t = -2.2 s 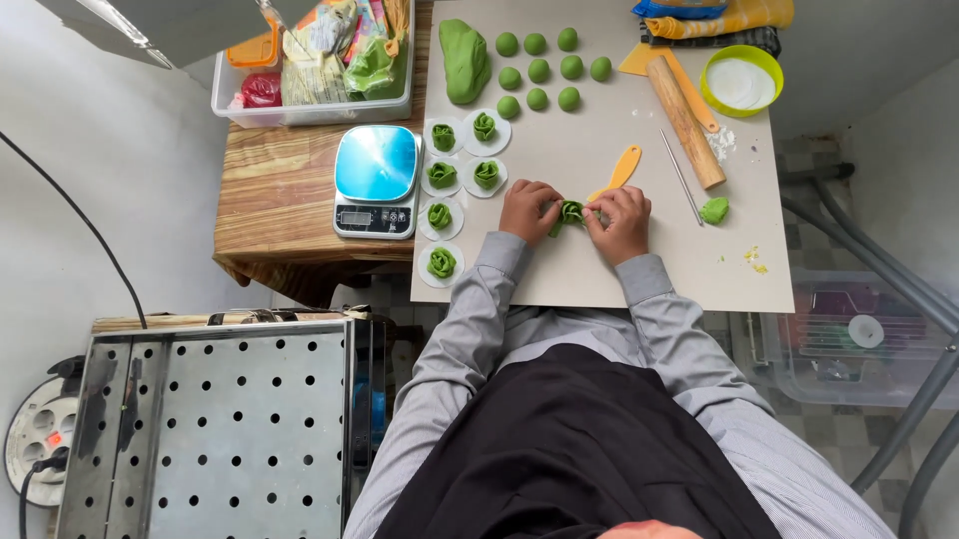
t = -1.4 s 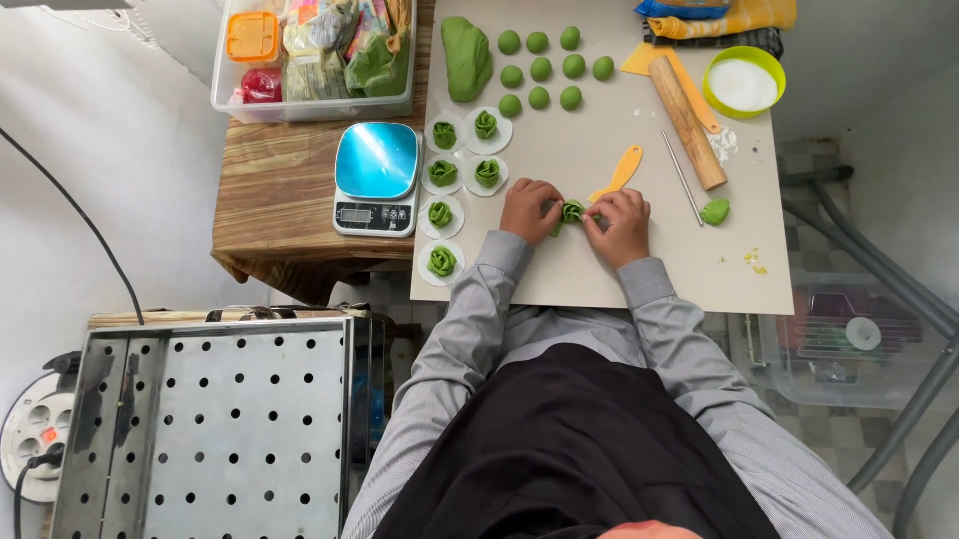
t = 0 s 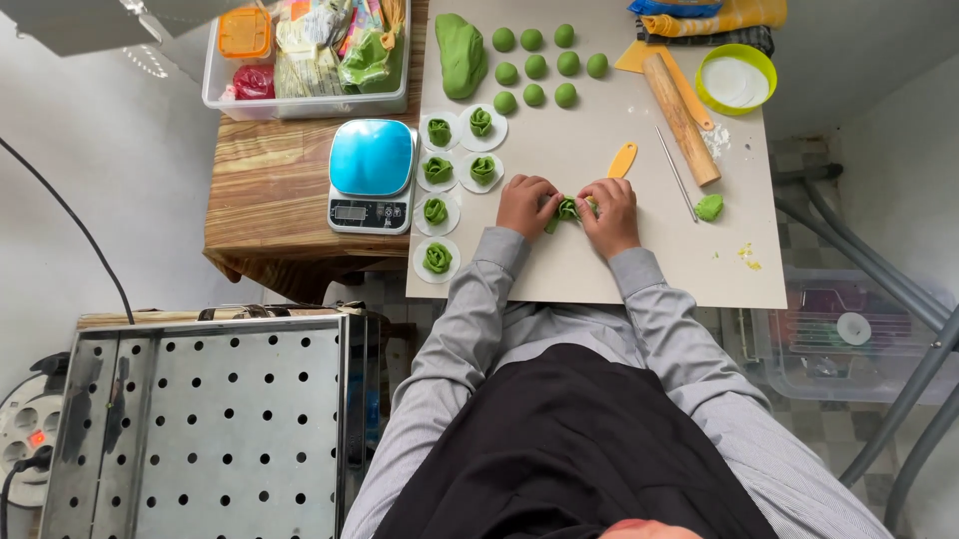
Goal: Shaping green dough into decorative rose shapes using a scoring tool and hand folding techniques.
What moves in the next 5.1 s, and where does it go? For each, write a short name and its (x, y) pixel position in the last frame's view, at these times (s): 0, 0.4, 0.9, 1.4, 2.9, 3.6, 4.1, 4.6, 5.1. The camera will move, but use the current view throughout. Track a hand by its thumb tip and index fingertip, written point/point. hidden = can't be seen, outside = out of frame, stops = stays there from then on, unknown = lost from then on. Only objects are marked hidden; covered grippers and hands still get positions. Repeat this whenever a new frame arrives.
left hand: (561, 196)/(555, 196) (549, 200)/(562, 198) (542, 199)/(560, 187) (525, 202)/(540, 189) (546, 225)/(545, 214) (544, 220)/(542, 213) (548, 217)/(546, 214) (546, 215)/(545, 214) (550, 222)/(549, 208)
right hand: (577, 198)/(582, 199) (581, 202)/(578, 201) (589, 200)/(582, 196) (548, 235)/(557, 225) (556, 218)/(564, 218) stops

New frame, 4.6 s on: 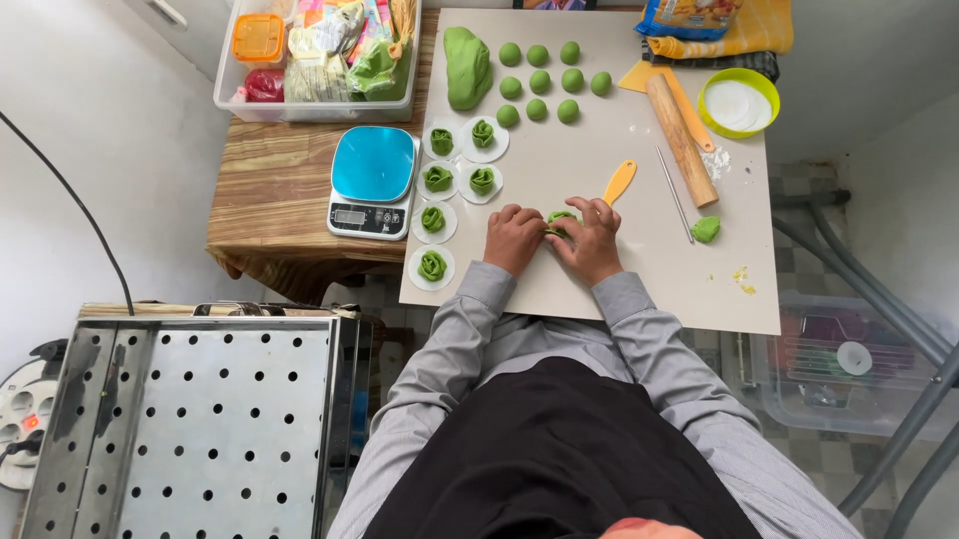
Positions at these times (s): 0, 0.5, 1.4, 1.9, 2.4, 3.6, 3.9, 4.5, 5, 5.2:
right hand: (551, 234)/(557, 231) (552, 230)/(559, 230) (553, 235)/(562, 231) (562, 234)/(567, 235) (560, 233)/(569, 236) (565, 229)/(580, 229) (569, 229)/(584, 226) (572, 230)/(578, 231) (574, 230)/(579, 228) (594, 226)/(600, 215)

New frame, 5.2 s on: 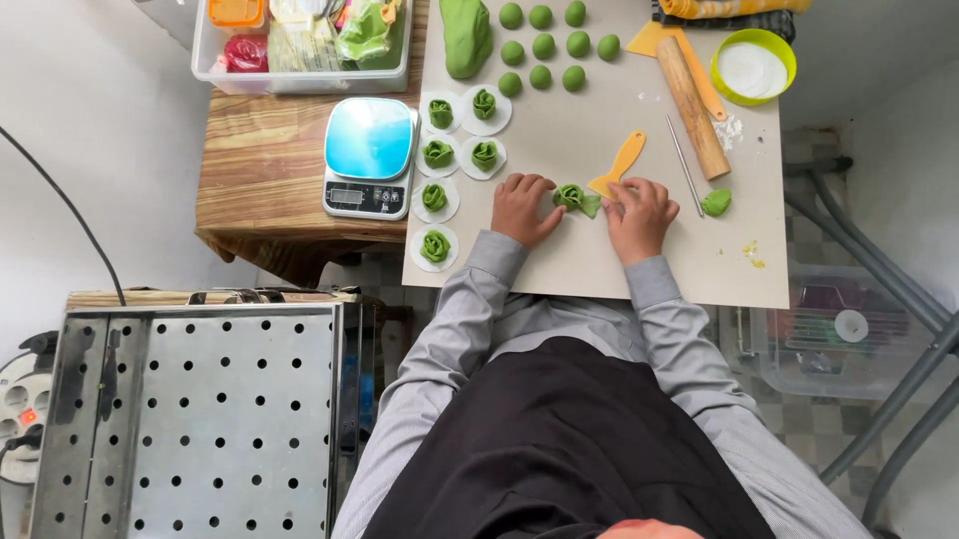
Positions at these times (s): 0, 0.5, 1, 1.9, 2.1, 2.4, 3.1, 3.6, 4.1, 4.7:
left hand: (564, 209)/(552, 188) (552, 196)/(544, 184) stops
right hand: (603, 201)/(608, 190) (584, 233)/(595, 216) (573, 232)/(587, 211) (573, 232)/(586, 206) (572, 231)/(585, 206) (570, 232)/(585, 202) (573, 231)/(590, 201) stops

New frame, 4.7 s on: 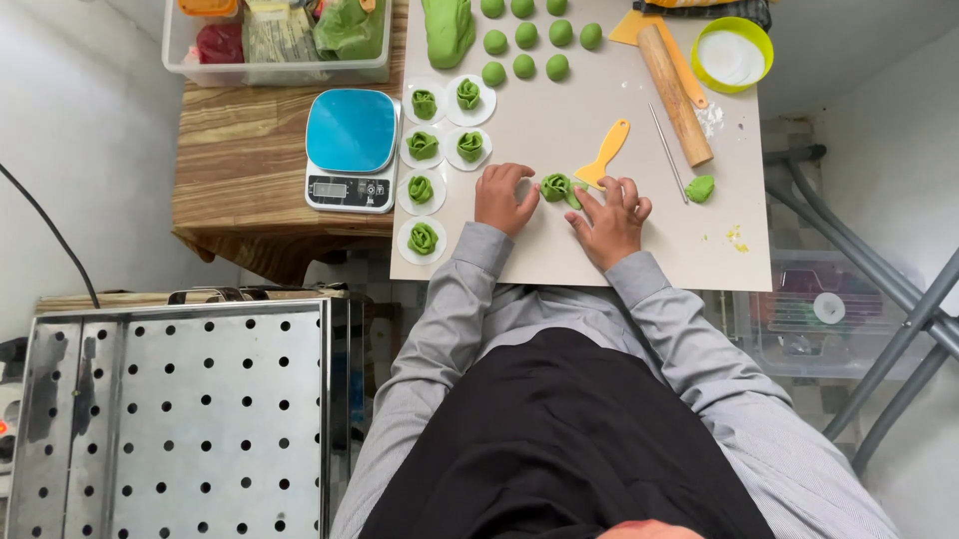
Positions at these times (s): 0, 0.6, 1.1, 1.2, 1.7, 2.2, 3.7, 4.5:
right hand: (565, 216)/(577, 193) (568, 210)/(583, 189) (558, 219)/(573, 187) (558, 219)/(576, 186) (562, 215)/(581, 185) (564, 216)/(574, 200) (561, 222)/(574, 215) (557, 220)/(571, 200)

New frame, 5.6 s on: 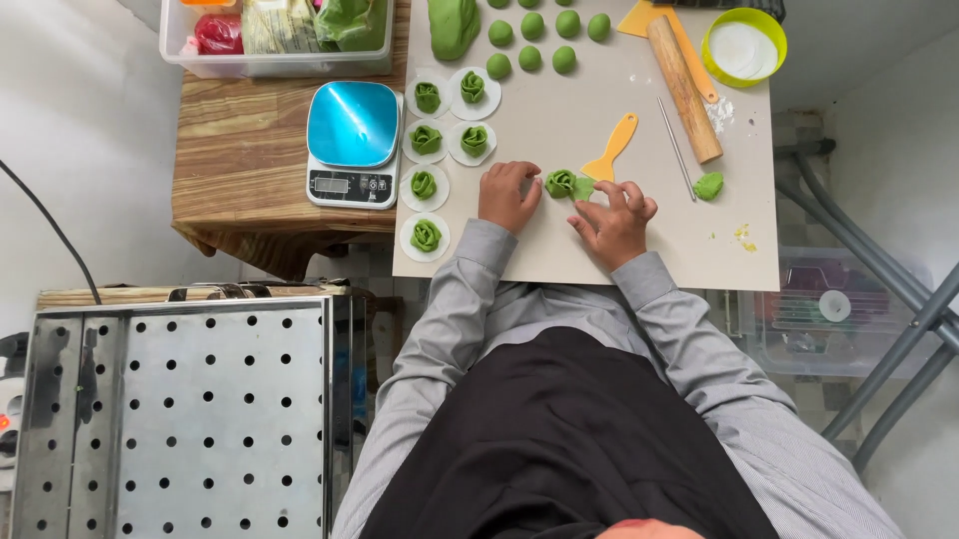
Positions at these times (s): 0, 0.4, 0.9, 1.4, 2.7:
right hand: (568, 218)/(579, 206) (561, 220)/(579, 188) (562, 218)/(580, 184) (568, 212)/(585, 185) (662, 176)/(679, 150)

